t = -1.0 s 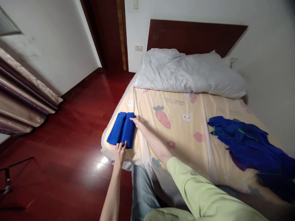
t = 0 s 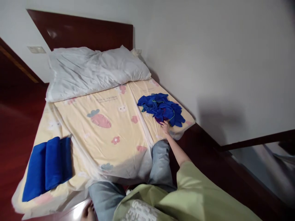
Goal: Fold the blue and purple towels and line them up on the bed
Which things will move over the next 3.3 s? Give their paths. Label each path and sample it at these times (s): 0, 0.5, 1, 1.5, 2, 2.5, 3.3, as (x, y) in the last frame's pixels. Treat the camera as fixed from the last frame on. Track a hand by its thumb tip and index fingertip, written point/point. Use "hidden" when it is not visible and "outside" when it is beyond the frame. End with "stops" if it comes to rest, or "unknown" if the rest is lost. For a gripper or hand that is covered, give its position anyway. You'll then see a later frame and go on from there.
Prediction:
blue towel: hidden (167, 111) (162, 123) (143, 155) (135, 157) (124, 163) (127, 164)
left hand: (91, 206)/(93, 201) (98, 200)/(98, 197) (133, 165)/(130, 161) unknown
right hand: (162, 125)/(160, 122) (160, 119)/(159, 114) (151, 134)/(144, 131) (122, 195)/(115, 198) (120, 186)/(116, 177) (123, 189)/(119, 177) (113, 213)/(107, 219)

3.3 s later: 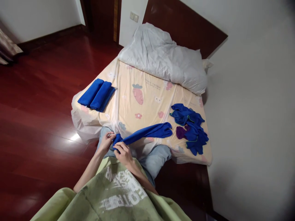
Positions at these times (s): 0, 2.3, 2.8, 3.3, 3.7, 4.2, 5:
blue towel: (143, 133) (75, 138) (84, 131) (140, 124) (154, 123) (156, 125) (159, 107)
right hand: (117, 148)/(112, 148) (154, 141)/(152, 141) (165, 143)/(163, 143) (200, 138)/(197, 136) (207, 142)/(204, 140) (211, 138)/(212, 139) (204, 137)/(204, 135)

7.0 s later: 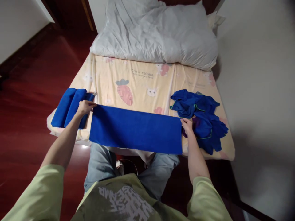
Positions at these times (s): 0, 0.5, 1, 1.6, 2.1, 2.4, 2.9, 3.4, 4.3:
blue towel: (137, 130) (136, 125) (136, 125) (136, 125) (136, 125) (136, 125) (137, 126) (139, 125) (142, 125)
left hand: (97, 105)/(96, 106) (102, 102)/(102, 99) (105, 114)/(102, 107) (99, 151)/(96, 143) (103, 154)/(103, 147) (103, 153)/(103, 146) (103, 153)/(103, 147) (102, 153)/(103, 147) (136, 115)/(136, 115)

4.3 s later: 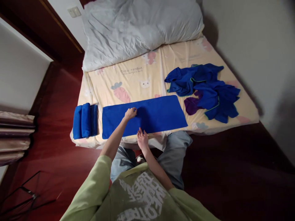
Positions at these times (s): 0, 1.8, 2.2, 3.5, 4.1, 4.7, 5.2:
blue towel: (144, 117) (140, 116) (134, 115) (121, 130) (128, 133) (123, 94) (137, 118)
left hand: (136, 110)/(137, 110) (138, 98)/(138, 101) unknown
right hand: (144, 131)/(142, 129) (145, 132)/(143, 130) (153, 125)/(151, 125) (158, 116)/(163, 121) (157, 105)/(162, 111) (161, 85)/(162, 91) (156, 129)/(158, 128)

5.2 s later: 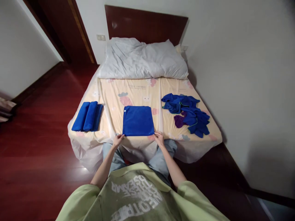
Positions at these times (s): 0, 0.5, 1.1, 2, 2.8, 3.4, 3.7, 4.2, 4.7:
left hand: (125, 134)/(124, 137) (123, 133)/(123, 134) (122, 120)/(122, 122) (126, 107)/(127, 108) (126, 107)/(126, 109) (126, 107)/(126, 108) (126, 107)/(126, 108) (125, 106)/(126, 108) (127, 109)/(126, 109)

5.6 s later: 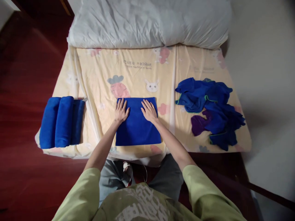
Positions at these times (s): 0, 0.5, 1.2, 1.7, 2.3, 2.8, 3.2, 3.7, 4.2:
blue towel: (137, 122) (137, 122) (137, 122) (137, 122) (136, 123) (135, 124) (135, 134) (135, 131) (135, 127)
left hand: (130, 108)/(128, 100) (135, 120)/(133, 111) (128, 130)/(126, 121) (123, 138)/(122, 128) (117, 147)/(122, 141) (118, 144)/(124, 138) (114, 154)/(121, 148) (112, 151)/(117, 145) unknown
right hand: (142, 107)/(141, 100) (142, 119)/(142, 110) (148, 127)/(151, 117) (153, 137)/(154, 127) (156, 143)/(153, 136) (156, 142)/(150, 137) (155, 152)/(150, 149) (156, 150)/(151, 147) (158, 145)/(155, 141)

